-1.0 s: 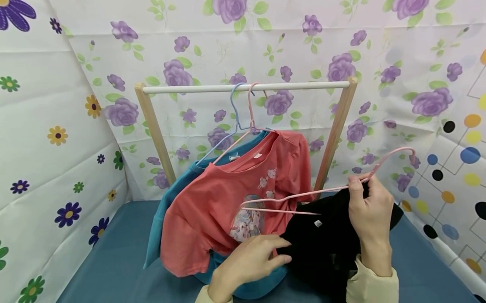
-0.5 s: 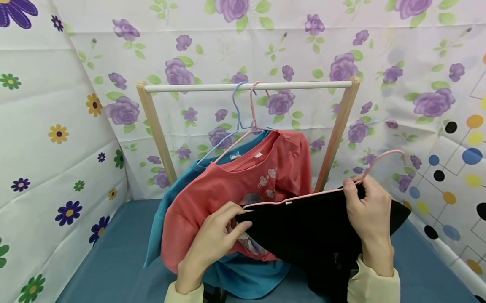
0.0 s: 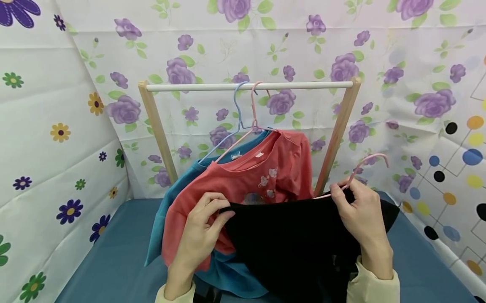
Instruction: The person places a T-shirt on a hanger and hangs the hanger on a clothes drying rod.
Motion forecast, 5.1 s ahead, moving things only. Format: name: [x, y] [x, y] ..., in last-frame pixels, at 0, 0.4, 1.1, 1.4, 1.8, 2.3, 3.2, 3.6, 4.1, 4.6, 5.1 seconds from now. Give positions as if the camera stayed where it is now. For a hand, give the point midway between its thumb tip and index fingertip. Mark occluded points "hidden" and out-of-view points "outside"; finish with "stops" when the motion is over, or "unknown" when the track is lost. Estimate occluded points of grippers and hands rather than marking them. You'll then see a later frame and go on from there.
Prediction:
black T-shirt: [311, 242] [312, 244] [310, 241] [311, 240] [318, 243] [311, 250] [296, 252] [291, 249] [284, 247] [280, 242] [282, 241]
pink plastic hanger: [342, 189] [339, 186] [341, 194] [343, 196] [350, 197] [338, 193] [303, 195] [290, 187] [279, 181] [277, 175] [287, 179]
left hand: [232, 210] [242, 205] [237, 201] [235, 199] [250, 205] [258, 214] [259, 211] [248, 206] [236, 203] [226, 200] [227, 206]
right hand: [328, 187] [327, 185] [340, 187] [341, 190] [349, 190] [328, 192] [291, 198] [316, 195] [327, 197] [329, 196] [346, 196]

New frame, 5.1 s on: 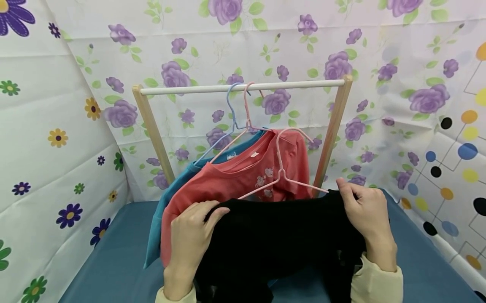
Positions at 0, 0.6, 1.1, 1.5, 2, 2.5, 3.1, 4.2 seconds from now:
black T-shirt: [277, 240] [278, 242] [275, 245] [270, 238] [262, 233] [257, 230] [259, 215] [269, 201]
pink plastic hanger: [282, 178] [279, 177] [275, 176] [261, 168] [247, 164] [241, 160] [241, 138] [267, 116]
left hand: [223, 206] [218, 216] [213, 216] [201, 213] [191, 212] [186, 210] [188, 193] [220, 159]
right hand: [341, 194] [346, 192] [343, 186] [337, 179] [325, 153] [316, 156] stops

